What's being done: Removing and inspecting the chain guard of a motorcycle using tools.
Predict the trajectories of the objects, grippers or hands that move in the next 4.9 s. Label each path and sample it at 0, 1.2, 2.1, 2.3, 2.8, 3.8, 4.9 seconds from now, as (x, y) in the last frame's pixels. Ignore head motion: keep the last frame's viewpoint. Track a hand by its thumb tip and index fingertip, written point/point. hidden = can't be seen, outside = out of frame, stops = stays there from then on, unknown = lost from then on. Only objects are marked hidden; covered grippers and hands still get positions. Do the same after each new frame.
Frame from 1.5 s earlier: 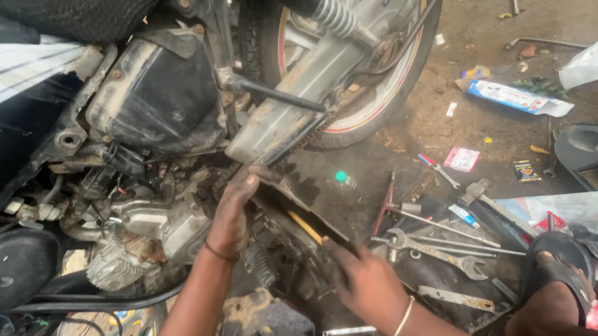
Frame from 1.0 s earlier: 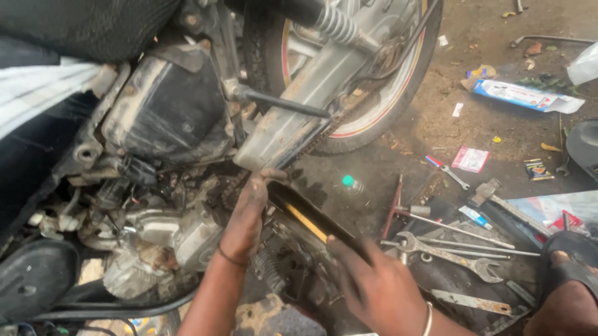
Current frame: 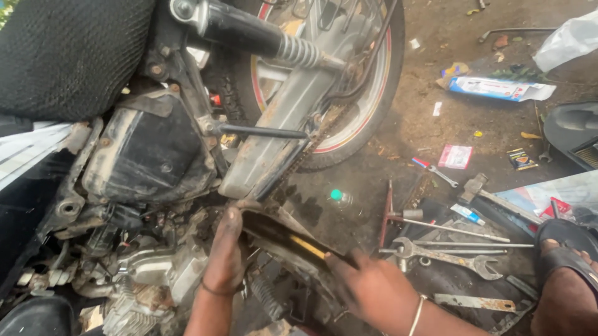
long grey metal chain guard: (292, 250) (297, 298) (272, 305) (282, 301) (275, 315) (287, 335) outside
screwdriver with yellow shaft and dark handle: (323, 256) (322, 293) (364, 335) outside outside outside outside
left hand: (232, 209)/(258, 208) (244, 211)/(253, 211) (217, 257)/(228, 242) (232, 254)/(223, 240) (219, 293)/(223, 277) (250, 324)/(243, 302) outside/(219, 315)
right hand: (340, 287)/(331, 256) (343, 301)/(330, 290) outside outside outside outside outside

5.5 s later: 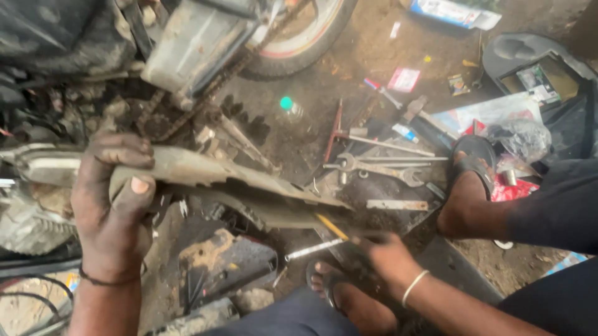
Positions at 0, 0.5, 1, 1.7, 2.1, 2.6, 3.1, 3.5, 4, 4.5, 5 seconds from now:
long grey metal chain guard: (229, 187) (229, 182) (227, 189) (234, 178) (231, 183) (234, 184) (233, 182) (228, 185) (229, 184) (232, 189) (218, 203)
screwdriver with yellow shaft and dark handle: (345, 237) (321, 232) (325, 228) (320, 217) (322, 224) (322, 217) (330, 216) (331, 220) (303, 217) (344, 221) (313, 217)
left hand: (146, 181)/(144, 168) (141, 182)/(140, 171) (143, 178)/(138, 170) (147, 179)/(143, 168) (155, 180)/(149, 171) (148, 181)/(147, 171) (141, 176)/(144, 169) (134, 184)/(134, 179) (147, 183)/(142, 172) (166, 168)/(160, 160) (175, 169)/(161, 157)
right hand: (354, 239)/(351, 237) (337, 240)/(333, 241) (336, 229)/(331, 231) (330, 250)/(322, 216) (339, 247)/(328, 227) (340, 237)/(331, 225) (339, 229)/(331, 217) (345, 241)/(330, 220) (320, 238)/(305, 222) (347, 227)/(342, 223) (329, 232)/(320, 219)

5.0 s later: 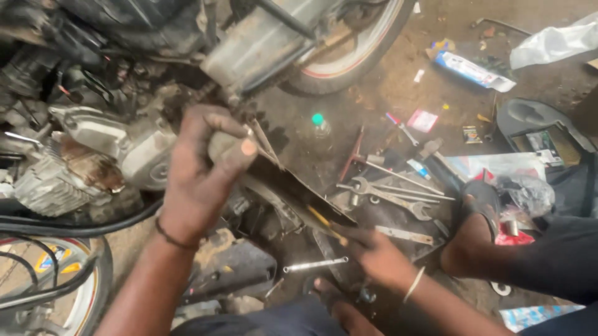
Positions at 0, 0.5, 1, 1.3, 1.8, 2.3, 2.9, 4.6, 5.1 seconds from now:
long grey metal chain guard: (280, 189) (272, 186) (257, 173) (298, 179) (368, 164) (362, 154) (347, 150) hidden hidden
screwdriver with yellow shaft and dark handle: (330, 227) (354, 231) (341, 230) (346, 222) (386, 220) (403, 206) (395, 186) (400, 243) (389, 241)
left hand: (252, 149)/(238, 136) (240, 122)/(225, 117) (222, 103)/(212, 100) (287, 108)/(264, 98) (406, 94)/(367, 58) (388, 77)/(350, 69) (365, 66)/(321, 75) unknown
right hand: (344, 244)/(336, 230) (366, 247)/(363, 230) (351, 245)/(346, 231) (356, 246)/(352, 223) (396, 245)/(390, 217) (439, 242)/(412, 203) (439, 221)/(412, 191) (402, 255)/(398, 242) (398, 250)/(394, 241)

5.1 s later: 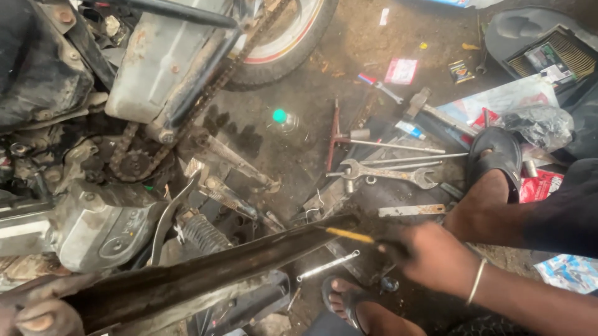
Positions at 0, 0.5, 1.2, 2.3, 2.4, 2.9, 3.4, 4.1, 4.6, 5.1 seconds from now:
long grey metal chain guard: hidden (208, 258) (231, 198) (243, 194) (247, 189) (259, 195) (257, 190) (260, 186) (241, 173) (244, 167)
screwdriver with yellow shaft and dark handle: (373, 241) (381, 233) (378, 226) (372, 228) (368, 225) (377, 235) (373, 237) (366, 231) (364, 225) (356, 220)
right hand: (384, 250)/(378, 240) (393, 245)/(385, 230) (410, 245)/(383, 222) (403, 252)/(382, 228) (399, 250)/(377, 226) (398, 256)/(383, 236) (393, 258)/(376, 234) (390, 257)/(372, 233) (394, 246)/(375, 225) (388, 247)/(364, 218)

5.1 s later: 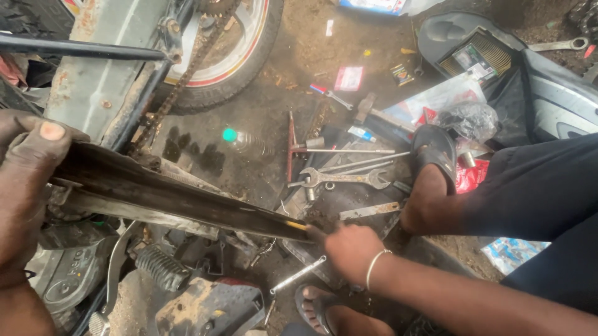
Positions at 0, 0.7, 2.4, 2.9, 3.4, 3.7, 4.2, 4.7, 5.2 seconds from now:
long grey metal chain guard: (163, 196) (168, 205) (165, 225) (159, 205) (211, 178) (212, 231) (143, 250) (164, 256) (149, 267)
screwdriver with yellow shaft and dark handle: (306, 228) (306, 228) (301, 219) (315, 206) (327, 195) (322, 224) (286, 235) (287, 288) (304, 275)
left hand: (64, 132)/(75, 144) (57, 148)/(61, 149) (66, 127)/(57, 136) (158, 75)/(132, 61) (155, 72)/(135, 81) (138, 132)/(117, 143) (29, 211)/(28, 195) (56, 277)/(58, 262) (31, 306)/(36, 292)
right hand: (338, 249)/(314, 225) (338, 251)/(324, 237) (335, 251)/(306, 214) unknown

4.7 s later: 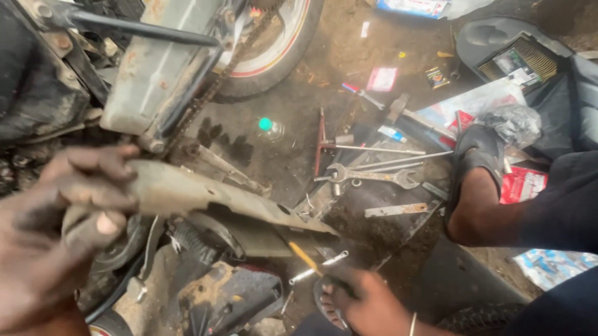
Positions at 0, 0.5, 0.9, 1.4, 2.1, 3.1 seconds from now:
long grey metal chain guard: (217, 213) (205, 220) (190, 220) (192, 224) (193, 225) (201, 217)
screwdriver with yellow shaft and dark handle: (317, 269) (333, 258) (301, 253) (328, 253) (318, 260) (353, 254)
left hand: (121, 218)/(123, 205) (100, 241)/(104, 228) (104, 217)/(106, 203) (95, 212)/(102, 205) (81, 227)/(87, 218) (87, 213)/(94, 211)
right hand: (336, 293)/(325, 275) (333, 268)/(327, 256) (319, 263)/(307, 247) (327, 258)/(317, 248) (328, 264)/(314, 261) (361, 252)/(351, 257)

